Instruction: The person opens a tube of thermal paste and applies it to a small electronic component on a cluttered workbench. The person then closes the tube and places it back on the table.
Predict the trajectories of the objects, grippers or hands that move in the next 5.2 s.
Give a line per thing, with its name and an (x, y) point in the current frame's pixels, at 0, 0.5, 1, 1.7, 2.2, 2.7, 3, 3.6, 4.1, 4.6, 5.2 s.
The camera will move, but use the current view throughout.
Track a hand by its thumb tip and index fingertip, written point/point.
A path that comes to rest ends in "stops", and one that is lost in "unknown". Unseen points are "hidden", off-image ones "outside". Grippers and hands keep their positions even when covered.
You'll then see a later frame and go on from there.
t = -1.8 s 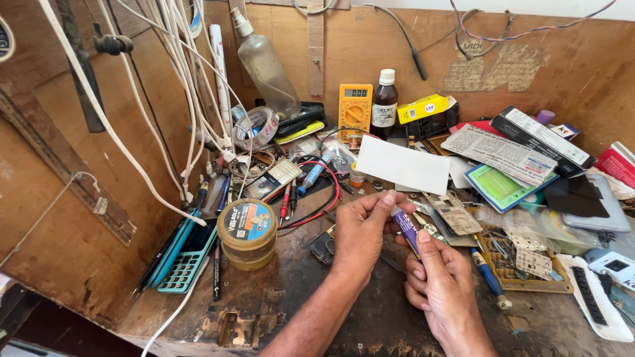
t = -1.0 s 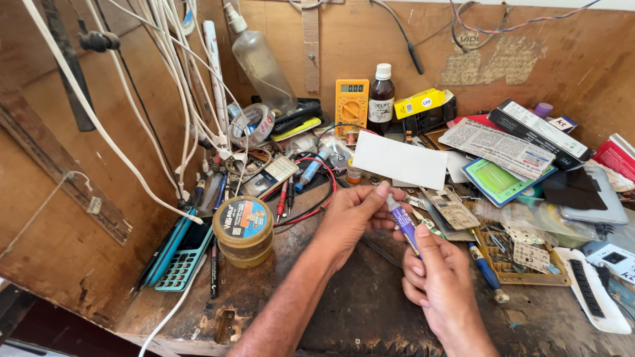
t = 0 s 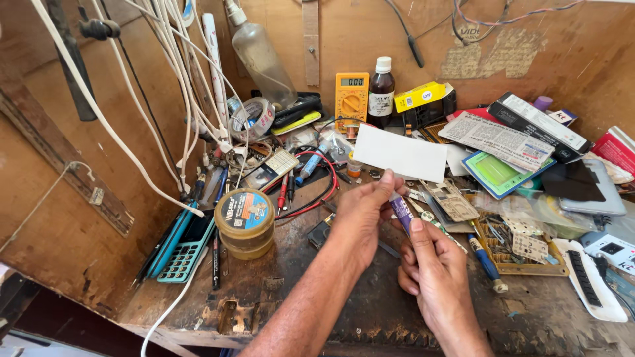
purple paste syringe: (404, 215) (410, 215) (425, 217) (452, 219) (451, 217) (445, 217) (442, 216) (439, 218) (456, 221) (447, 219) (425, 221)
small translucent tip cap: (392, 202) (391, 213) (389, 223) stops
silver curved tweezers: hidden (395, 222) (395, 222) (413, 230) (421, 191) (407, 195) stops
dark straight tweezers: (388, 248) (388, 248) (388, 248) (388, 248) (388, 248) (388, 248) (388, 248) (389, 243) hidden hidden (371, 189)
small phone circuit board: (322, 232) (322, 232) (322, 232) (322, 232) (322, 232) (322, 232) (322, 232) (322, 232) (322, 232) (322, 232) (350, 217)
left hand: (389, 174)/(400, 186) (369, 176)/(374, 184) (369, 164)/(389, 175) (394, 224)/(397, 219) (400, 187)/(405, 184) (376, 253)/(377, 246) (381, 247)/(381, 239) (372, 244)/(374, 231) (379, 203)/(379, 202) (394, 183)/(395, 174) (357, 222)/(356, 207)
right hand: (418, 224)/(395, 228) (428, 222)/(400, 224) (444, 219)/(414, 220) (471, 223)/(439, 219) (469, 221)/(437, 218) (465, 221)/(434, 220) (463, 224)/(431, 220) (458, 222)/(427, 220) (474, 225)/(443, 219) (467, 225)/(435, 220) (448, 225)/(431, 225)

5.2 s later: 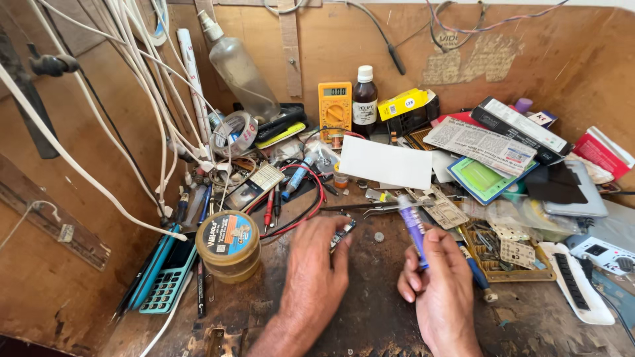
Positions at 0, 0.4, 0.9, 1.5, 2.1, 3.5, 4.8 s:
purple paste syringe: (415, 232) (380, 241) (369, 244) (357, 237) (378, 229) (343, 203) (346, 199)
blue syringe end cap: hidden (399, 262) (385, 267) hidden hidden hidden hidden
small phone circuit board: (338, 236) (321, 236) stops
left hand: (346, 239)/(345, 223) (379, 225)/(384, 241) (363, 227)/(378, 236) (367, 238)/(367, 238) (346, 239)/(343, 246) (193, 201)/(198, 199) (200, 195)/(198, 193)
right hand: (437, 236)/(421, 235) (420, 239)/(386, 233) (431, 238)/(415, 237) (374, 257)/(370, 242) (385, 251)/(378, 238) (331, 218)/(339, 203) (332, 214)/(341, 197)

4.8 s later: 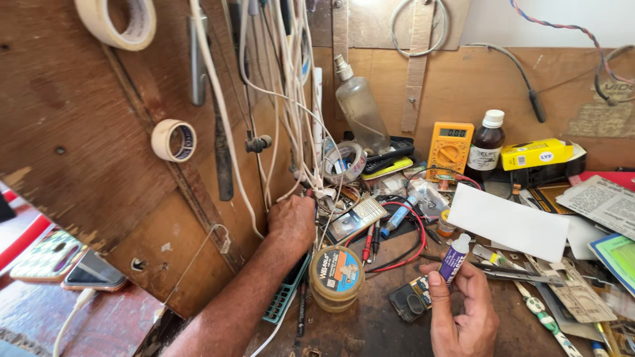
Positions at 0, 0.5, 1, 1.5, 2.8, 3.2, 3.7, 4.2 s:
purple paste syringe: (452, 263) (451, 261) (451, 262) (448, 258) (466, 274) (481, 292) (459, 315) (450, 299)
dispensing needle tip: hidden hidden hidden hidden (408, 317) (516, 319) (491, 332) (511, 327)
left hand: (303, 217)/(301, 214) (300, 193)/(302, 193) (299, 207)/(303, 206) (302, 209)/(306, 205) (386, 324)/(380, 321) (502, 327)/(496, 321) (474, 332)/(467, 327) (458, 328)/(457, 318)
right hand: (434, 275)/(446, 258) (433, 274)/(444, 258) (433, 272)/(444, 257) (431, 273)/(441, 260) (450, 290)/(459, 284) (480, 329)/(491, 322) (494, 347)/(500, 320) (514, 332)/(517, 320)

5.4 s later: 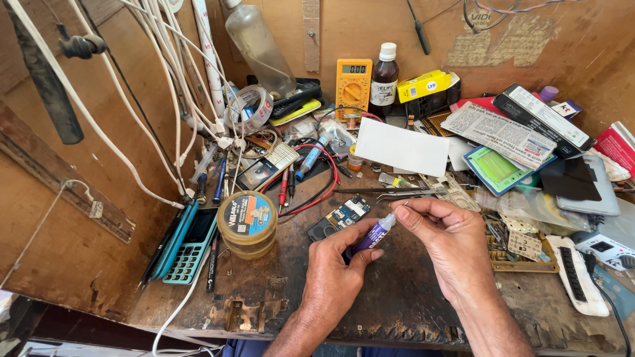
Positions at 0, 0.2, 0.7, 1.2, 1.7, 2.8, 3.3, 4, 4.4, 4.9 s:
purple paste syringe: (371, 238) (372, 239) (370, 242) (374, 239) (376, 235) (367, 225) (374, 237) (373, 228) (365, 220) (370, 218)
blue syringe end cap: hidden hidden hidden hidden hidden (382, 250) (386, 258) (393, 251) (392, 240) (399, 243)
dispensing needle tip: (395, 214) (395, 216) (394, 221) (397, 218) (400, 215) (347, 191) (359, 206) (345, 196) (332, 190) (340, 190)
left hand: (376, 251)/(376, 224) (377, 253)/(377, 225) (373, 251)/(375, 225) (374, 250)/(379, 222) (378, 251)/(378, 224) (365, 218)/(376, 215) (369, 223)/(383, 228) (371, 224)/(376, 221) (367, 218)/(367, 212) (380, 220)/(370, 211)
right hand: (402, 215)/(400, 203) (400, 216)/(398, 207) (396, 221)/(395, 212) (399, 217)/(401, 211) (408, 214)/(401, 206) (404, 261)/(399, 235) (389, 262)/(384, 242) (385, 261)/(393, 239) (381, 249)/(390, 227) (389, 245)/(394, 233)

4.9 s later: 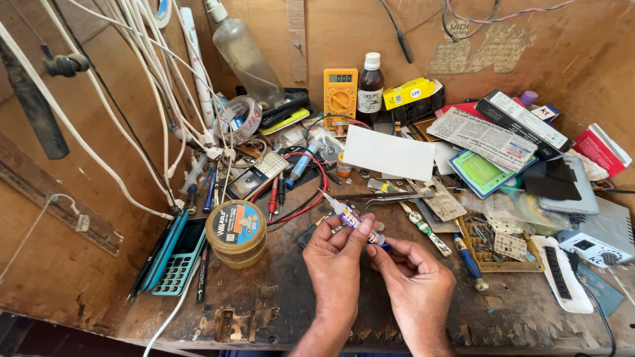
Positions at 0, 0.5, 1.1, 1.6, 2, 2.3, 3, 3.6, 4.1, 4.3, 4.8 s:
purple paste syringe: (356, 222) (346, 215) (337, 213) (380, 242) (379, 243) (374, 244) (371, 237) (381, 212) (385, 223) (390, 225) (374, 237)
blue syringe end cap: (385, 246) (394, 244) (407, 240) stops
dispensing needle tip: (326, 196) (324, 191) (307, 187) (357, 215) (354, 221) (354, 217) (343, 218) (352, 189) (348, 203) (354, 207) (344, 220)
small phone circuit board: (316, 231) (316, 231) (316, 231) (316, 231) (316, 231) (316, 231) (316, 231) (316, 231) (326, 221) (329, 220) (332, 222)
left hand: (366, 224)/(357, 216) (359, 218)/(345, 210) (344, 213)/(343, 207) (371, 229)/(386, 236) (369, 233)/(386, 243) (366, 234)/(382, 241) (361, 235)/(376, 249) (347, 239)/(351, 238) (336, 239)/(333, 228) (336, 237)/(315, 204) (341, 243)/(313, 204)
right hand: (376, 248)/(381, 237) (383, 247)/(396, 240) (444, 250)/(464, 245) (446, 250)/(457, 244) (385, 271)/(391, 233) (383, 275)/(382, 240) (376, 250)/(381, 227) (395, 227)/(397, 221) (391, 228)/(393, 217) (393, 225)/(396, 219) (367, 239)/(374, 226)

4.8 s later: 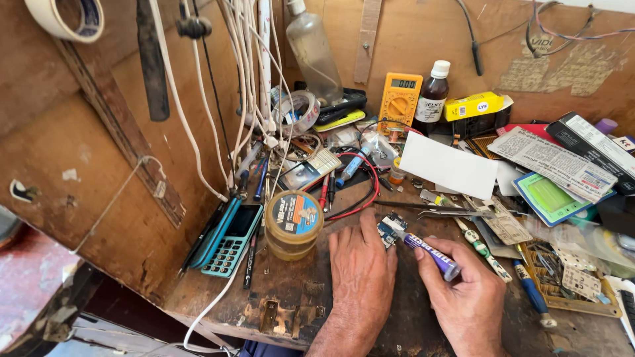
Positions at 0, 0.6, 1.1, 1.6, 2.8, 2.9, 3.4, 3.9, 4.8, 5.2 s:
purple paste syringe: (430, 254) (420, 254) (428, 261) (426, 260) (396, 239) (396, 240) (394, 244) stops
dispensing needle tip: (398, 231) (392, 234) (398, 239) (396, 238) (370, 206) (370, 203) (371, 212) stops
dark straight tweezers: (413, 205) (413, 205) (413, 205) (413, 205) (411, 204) (409, 201) (322, 182) (306, 160) (300, 169) (293, 170)
small phone circuit board: (389, 231) (388, 233) (388, 235) (388, 235) (399, 223) (399, 223) (399, 223) (399, 223) (399, 223) hidden
left hand: (392, 254)/(370, 209) (389, 255)/(367, 213) (389, 256)/(364, 214) (389, 257)/(366, 218) (386, 220)/(394, 236) (386, 220)/(394, 235) (387, 223)/(392, 237) (384, 228)/(389, 238) (382, 228)/(384, 230) (383, 226)/(380, 231)
right hand: (422, 255)/(431, 242) (412, 255)/(421, 242) (419, 259)/(426, 247) (415, 256)/(425, 243) (430, 223)/(433, 206) (416, 206)/(421, 200) (324, 170)/(327, 167) (326, 155)/(318, 150) (308, 162)/(297, 161) (303, 157)/(301, 157)

